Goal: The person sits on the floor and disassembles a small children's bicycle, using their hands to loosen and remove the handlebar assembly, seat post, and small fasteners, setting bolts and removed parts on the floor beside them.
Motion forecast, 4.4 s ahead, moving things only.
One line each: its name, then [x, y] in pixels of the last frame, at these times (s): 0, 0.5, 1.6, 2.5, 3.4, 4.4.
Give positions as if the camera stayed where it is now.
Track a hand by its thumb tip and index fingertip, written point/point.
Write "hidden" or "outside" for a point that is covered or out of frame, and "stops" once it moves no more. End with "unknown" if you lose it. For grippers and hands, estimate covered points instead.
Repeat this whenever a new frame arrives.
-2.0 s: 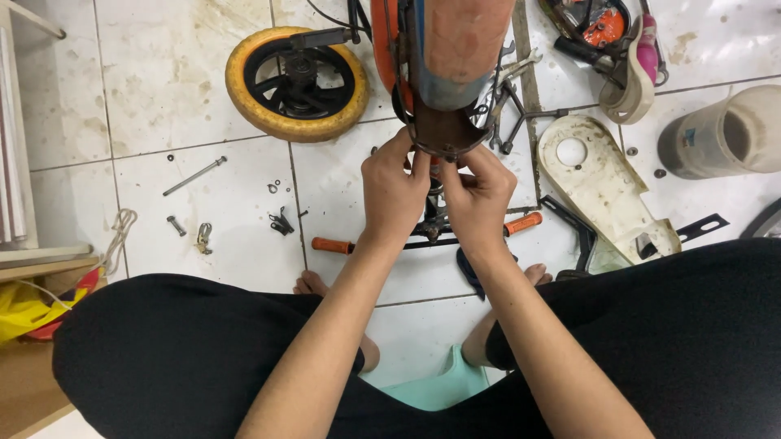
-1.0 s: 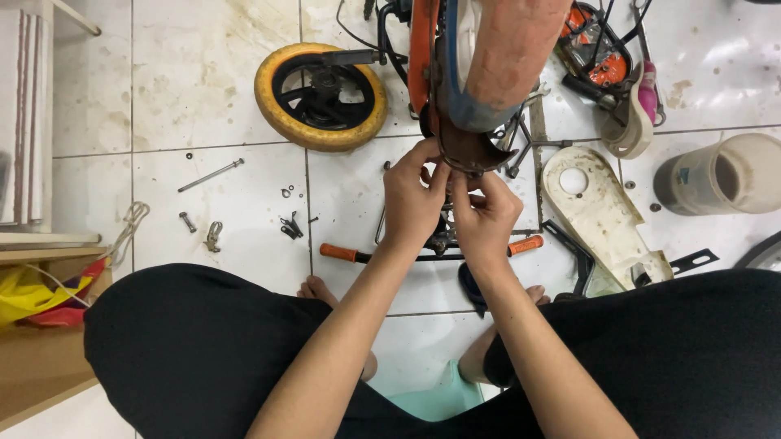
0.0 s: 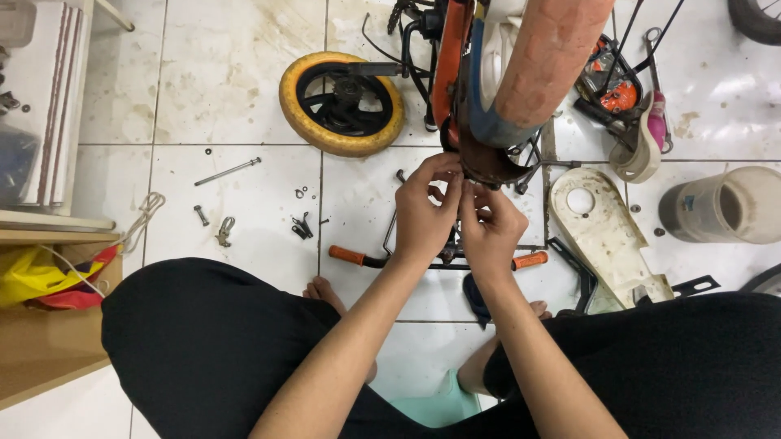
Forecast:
left hand: [461, 177]/[460, 161] [462, 180]/[460, 162] [460, 183]/[465, 165] [462, 185]/[464, 167] [462, 189]/[472, 168] [458, 196]/[466, 168]
right hand: [453, 190]/[454, 174] [457, 194]/[461, 175] [461, 194]/[469, 172] stops

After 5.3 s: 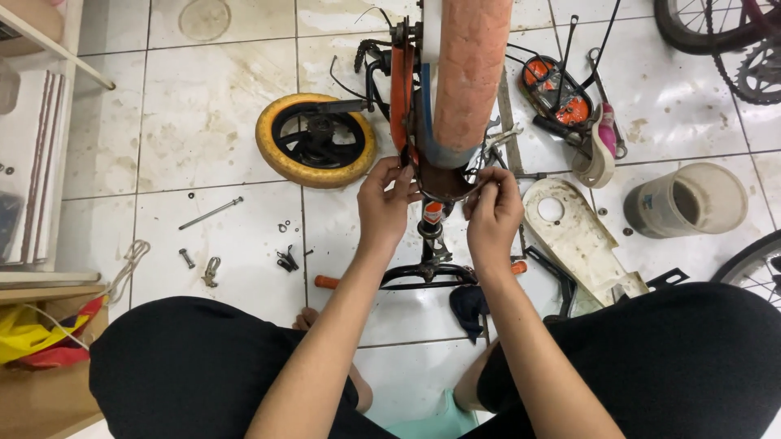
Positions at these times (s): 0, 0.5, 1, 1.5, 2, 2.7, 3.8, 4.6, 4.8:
left hand: [406, 171]/[412, 165] [408, 147]/[407, 141] [410, 141]/[409, 146] [405, 143]/[407, 144] [405, 142]/[407, 144] [411, 156]/[409, 152] [426, 181]/[416, 174] [341, 217]/[347, 228] [319, 240]/[324, 242]
right hand: [494, 182]/[476, 177] [479, 164]/[464, 181] [462, 145]/[486, 163] [463, 147]/[486, 164] [469, 150]/[485, 165] [473, 156]/[487, 176] [447, 186]/[452, 184] [327, 246]/[330, 237] [317, 255]/[315, 233]

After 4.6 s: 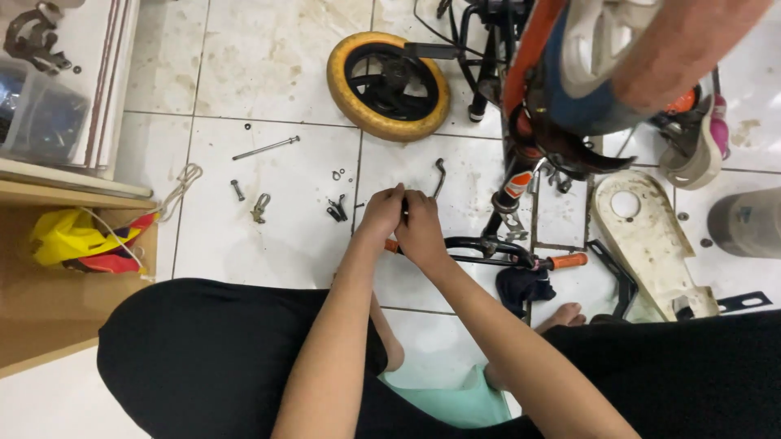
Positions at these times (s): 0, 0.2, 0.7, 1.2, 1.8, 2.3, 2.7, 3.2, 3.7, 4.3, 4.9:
long dark offset wrench: [439, 182] [439, 182] [439, 182] [439, 182] [439, 182] [445, 190] [457, 202] [456, 213] [460, 222] [462, 218] [466, 219]
left hand: [406, 185]/[406, 197] [372, 203]/[375, 206] [360, 205]/[362, 205] [352, 207]/[348, 203] [408, 216]/[403, 212] [431, 210]/[426, 212] [428, 232]/[426, 229] [427, 233]/[422, 236] [439, 232]/[433, 232] [449, 238]/[442, 232] [455, 231]/[447, 227]
right hand: [388, 214]/[392, 205] [373, 221]/[374, 197] [401, 239]/[396, 228] [403, 244]/[396, 237] [453, 273]/[453, 271] [496, 281]/[499, 279] [528, 260]/[563, 260] [540, 259]/[531, 250] [533, 232]/[527, 240] [528, 236]/[521, 239] [525, 242]/[525, 238]

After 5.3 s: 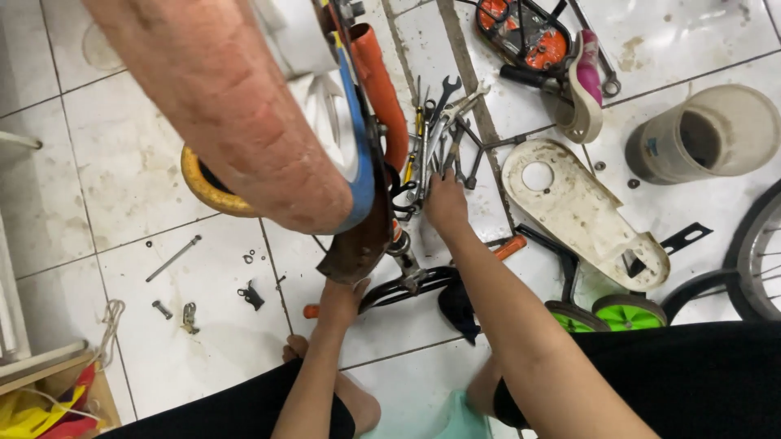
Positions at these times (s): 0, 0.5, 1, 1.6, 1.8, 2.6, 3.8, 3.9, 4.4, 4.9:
small orange children's bicycle: [364, 177] [364, 177] [364, 177] [357, 159] [363, 158] [362, 170] [378, 172] [378, 172] [386, 175] [367, 181]
small silver wrench: hidden [448, 180] [453, 189] [409, 210] [407, 207] [411, 194] [449, 181] [455, 189] [487, 229] [487, 229]
left hand: [369, 274]/[360, 269] [360, 275]/[358, 275] [343, 252]/[342, 247] [352, 231]/[333, 196] [357, 216]/[338, 178] [369, 211]/[350, 178] [332, 219]/[324, 189] [313, 202]/[300, 170] [293, 142]/[268, 112] [251, 124]/[234, 121]
right hand: [432, 197]/[434, 182] [448, 207]/[459, 188] [466, 205]/[480, 219] [430, 228]/[443, 234] [426, 222]/[443, 228] [444, 201]/[450, 208] [453, 206]/[445, 200] [438, 219]/[420, 203] [361, 249]/[389, 224] [368, 231]/[375, 224]

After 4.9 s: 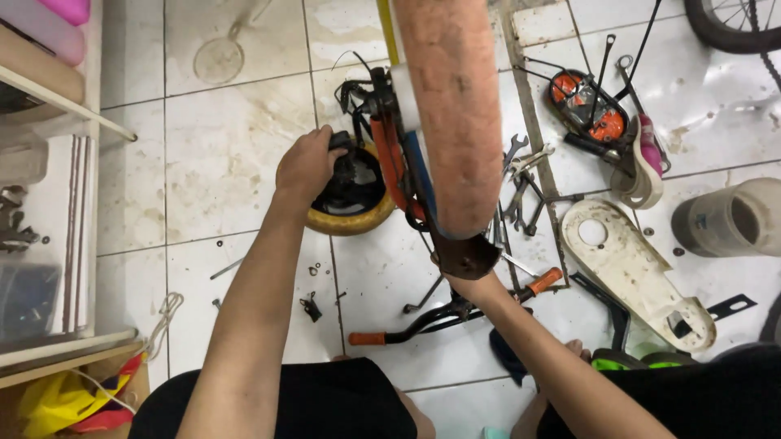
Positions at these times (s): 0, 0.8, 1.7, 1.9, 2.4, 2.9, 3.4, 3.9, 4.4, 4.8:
small orange children's bicycle: [439, 207] [407, 207] [397, 206] [391, 200] [389, 189] [387, 194] [405, 204] [413, 190] [415, 189] [423, 194]
black Y-shaped socket wrench: [544, 200] [544, 200] [544, 200] [544, 200] [544, 200] [544, 200] [544, 200] [544, 200] [540, 188] [503, 211]
bunch of steel wrenches: [512, 195] [512, 195] [512, 195] [512, 195] [512, 195] [512, 195] [512, 195] [535, 174] [525, 173] [480, 201]
left hand: [342, 148]/[328, 143] [307, 151]/[304, 144] [413, 325]/[392, 290] [411, 330]/[408, 301] [388, 325]/[403, 297] [426, 314]/[396, 274] [441, 289]/[401, 259] [436, 275]/[402, 244] [443, 273]/[414, 246] [440, 275]/[415, 242]
right hand: [433, 252]/[437, 247] [402, 251]/[406, 237] [399, 279]/[412, 263] [431, 301]/[441, 274] [436, 318]/[437, 304] [454, 307]/[447, 288] [492, 201]/[522, 182] [474, 190]/[531, 160] [488, 192]/[506, 158] [463, 220]/[470, 186]

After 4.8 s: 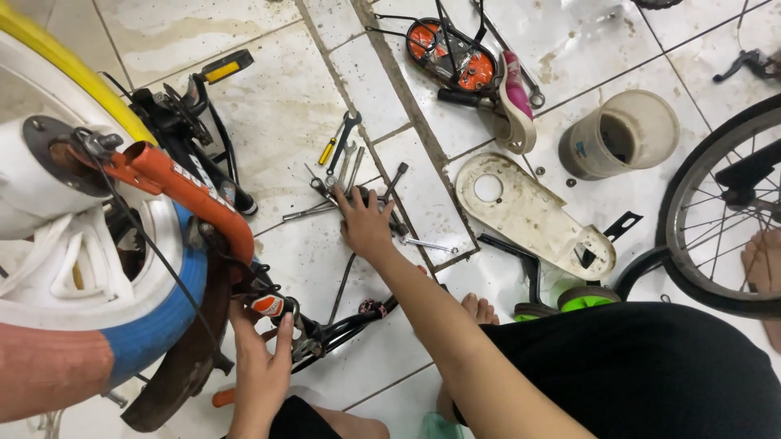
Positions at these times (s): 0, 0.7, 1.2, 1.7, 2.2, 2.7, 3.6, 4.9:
small orange children's bicycle: [226, 244] [222, 250] [217, 238] [224, 240] [243, 231] [240, 238] stops
cream plastic chain guard: [531, 213] [531, 213] [531, 213] [531, 213] [506, 231] [511, 233] [541, 254] [541, 254]
green training wheel with black bracket: [532, 293] [532, 293] [532, 293] [548, 311] [522, 320] [523, 326] [535, 312] [516, 326]
green training wheel with black bracket: [589, 290] [589, 290] [589, 290] [589, 290] [589, 290] [589, 290] [589, 290] [571, 306]
bunch of steel wrenches: [348, 201] [356, 217] stops
left hand: [289, 321]/[254, 291] [293, 316]/[249, 294] [294, 319]/[248, 292] [297, 320]/[242, 288] [304, 308]/[254, 283] [308, 311]/[259, 285] [306, 312]/[259, 285] [302, 308]/[254, 282]
right hand: [344, 222]/[338, 185] [414, 218]/[417, 188] [532, 226]/[534, 209] [503, 269]/[495, 257] [478, 276]/[474, 257] [500, 306]/[509, 291] [534, 303]/[544, 297] [541, 296]/[533, 278]

